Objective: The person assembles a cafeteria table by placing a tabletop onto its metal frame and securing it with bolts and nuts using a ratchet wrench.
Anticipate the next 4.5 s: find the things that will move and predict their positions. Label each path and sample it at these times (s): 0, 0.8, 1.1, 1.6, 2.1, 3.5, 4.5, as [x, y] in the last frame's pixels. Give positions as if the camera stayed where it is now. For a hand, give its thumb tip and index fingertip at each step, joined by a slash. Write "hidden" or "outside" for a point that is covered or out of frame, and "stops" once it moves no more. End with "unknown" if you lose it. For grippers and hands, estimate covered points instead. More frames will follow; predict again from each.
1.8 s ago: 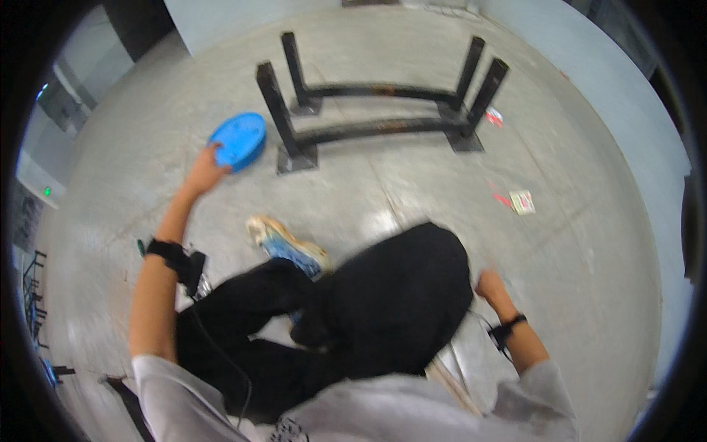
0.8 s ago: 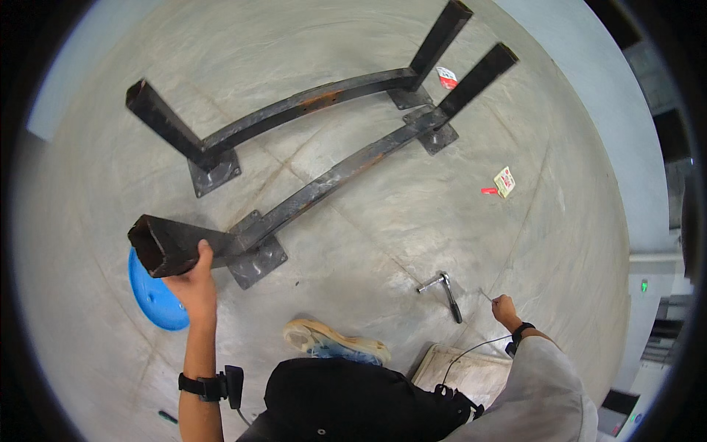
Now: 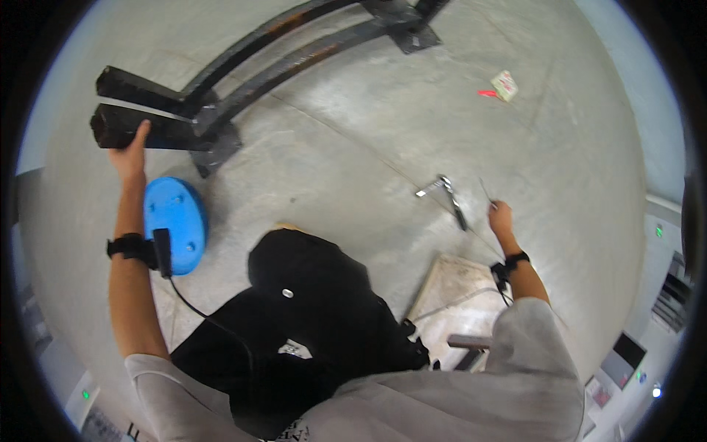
black U-shaped metal seat frame: [300, 60] [285, 74] stops
silver combination wrench: [487, 194] [356, 186] [273, 199] [132, 253] [212, 424] [259, 367] [190, 381]
ratchet wrench with black handle: [454, 201] [454, 201] [454, 201] [489, 196] [300, 194] [157, 329] [167, 406]
left hand: [148, 121]/[131, 115] [208, 241]/[207, 219] [286, 179]/[287, 192] [138, 233]/[145, 243] [205, 413]/[212, 411] [256, 354]/[249, 357] [163, 369]/[174, 370]
right hand: [491, 205]/[491, 205] [372, 219]/[366, 209] [318, 234]/[310, 221] [482, 176]/[479, 168] [309, 176]/[312, 170] [156, 307]/[152, 304] [171, 377]/[165, 375]

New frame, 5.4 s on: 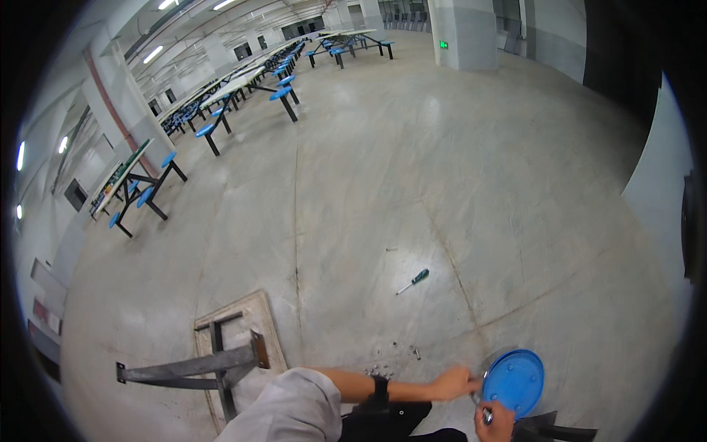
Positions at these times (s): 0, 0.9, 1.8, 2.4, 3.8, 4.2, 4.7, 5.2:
silver combination wrench: [475, 383] [441, 384] [340, 157] [288, 99] [218, 122] [183, 167] [155, 213] [123, 210]
ratchet wrench with black handle: [481, 404] [538, 404] [370, 127] [306, 85] [218, 118] [184, 166] [158, 211] [125, 210]
left hand: [481, 383]/[463, 391] [530, 375]/[476, 414] [370, 132]/[361, 149] [304, 84]/[303, 98] [220, 118]/[220, 122] [187, 159]/[190, 163] [159, 208]/[161, 210] [124, 206]/[125, 210]
right hand: [478, 415]/[484, 406] [572, 424]/[568, 400] [388, 113]/[383, 100] [309, 78]/[311, 79] [215, 114]/[214, 118] [198, 145]/[197, 149] [231, 143]/[234, 143] [160, 148]/[162, 150]

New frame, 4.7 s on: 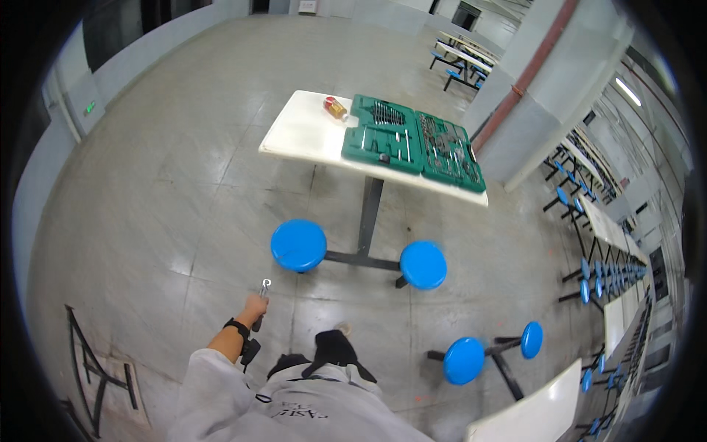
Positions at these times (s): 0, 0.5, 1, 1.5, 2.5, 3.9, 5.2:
silver combination wrench: [262, 298] [319, 148] [336, 118] [343, 126] hidden hidden [615, 244]
ratchet wrench with black handle: [261, 309] [322, 145] [346, 123] [350, 137] hidden hidden [626, 269]
white cafeteria table with four blue seats: [536, 414] [536, 414] [536, 414] [536, 414] [536, 414] [514, 397] [528, 384]
left hand: [273, 306]/[269, 311] [320, 170]/[313, 175] [340, 148]/[333, 151] [343, 144]/[337, 144] [427, 313]/[426, 314] [468, 333]/[453, 329] [496, 357]/[483, 345]
right hand: [407, 428]/[406, 431] [443, 274]/[439, 276] [408, 339]/[404, 345] [401, 321]/[398, 324] [377, 424]/[372, 423] outside outside

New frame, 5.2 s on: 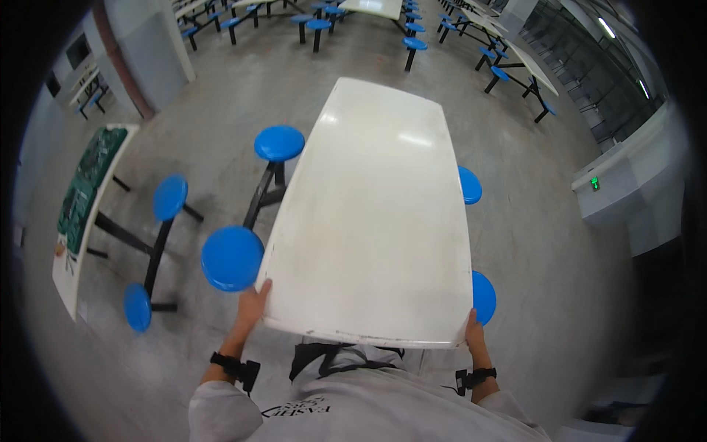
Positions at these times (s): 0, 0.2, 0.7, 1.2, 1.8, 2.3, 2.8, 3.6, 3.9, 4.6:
white cafeteria table with four blue seats: [373, 204] [377, 200] [390, 190] [397, 143] [407, 118] [418, 96] [401, 83] [410, 120] [384, 83] [393, 79]
left hand: [273, 280]/[262, 279] [270, 256]/[256, 267] [283, 187]/[281, 201] [312, 102]/[306, 116] [332, 61]/[325, 74] [350, 47]/[342, 49] [324, 70]/[322, 80] [231, 242]/[244, 255] [211, 235]/[224, 237] [233, 207]/[219, 211]
right hand: [475, 308]/[468, 320] [498, 303]/[486, 316] [541, 261]/[529, 272] [463, 188]/[468, 160] [462, 114]/[464, 106] [456, 81]/[455, 75] [444, 92]/[439, 82] [438, 69]/[440, 60] [440, 66]/[446, 60] [441, 67]/[450, 62]

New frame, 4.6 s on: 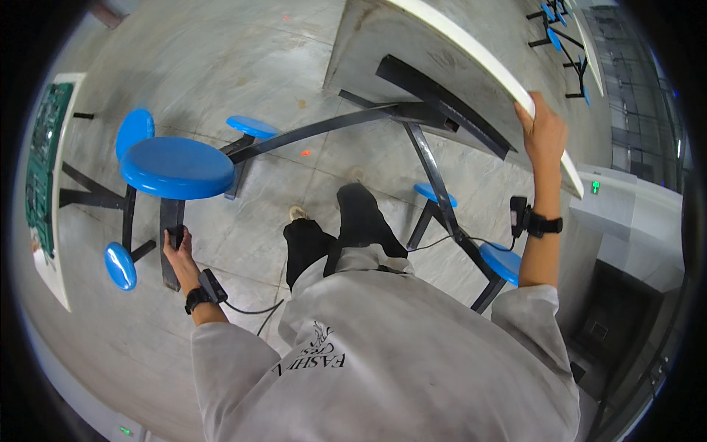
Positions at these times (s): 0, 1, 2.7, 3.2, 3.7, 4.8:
white cafeteria table with four blue seats: [425, 94] [443, 156] [421, 103] [445, 135] [484, 196] [424, 235]
left hand: [184, 233]/[171, 228] [134, 216]/[140, 212] [110, 201]/[98, 210] unknown
right hand: [514, 104]/[530, 101] [534, 66]/[539, 63] [469, 203]/[477, 199] [499, 320]/[507, 324] [525, 303]/[543, 303] [543, 299]/[550, 297]

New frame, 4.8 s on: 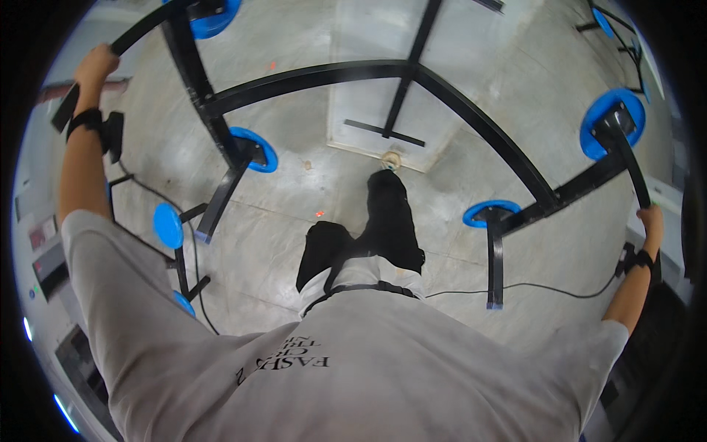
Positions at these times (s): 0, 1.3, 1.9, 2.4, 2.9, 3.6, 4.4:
white cafeteria table with four blue seats: [414, 61] [344, 115] [395, 90] [393, 84] [406, 97] [397, 137] [394, 151]
left hand: [111, 56]/[108, 52] [225, 215]/[211, 202] [201, 228]/[191, 215] [200, 225]/[190, 212] [184, 217]/[179, 202] [186, 190]/[182, 178] [178, 180]/[178, 171]
right hand: [646, 218]/[651, 215] [661, 233]/[669, 235] unknown

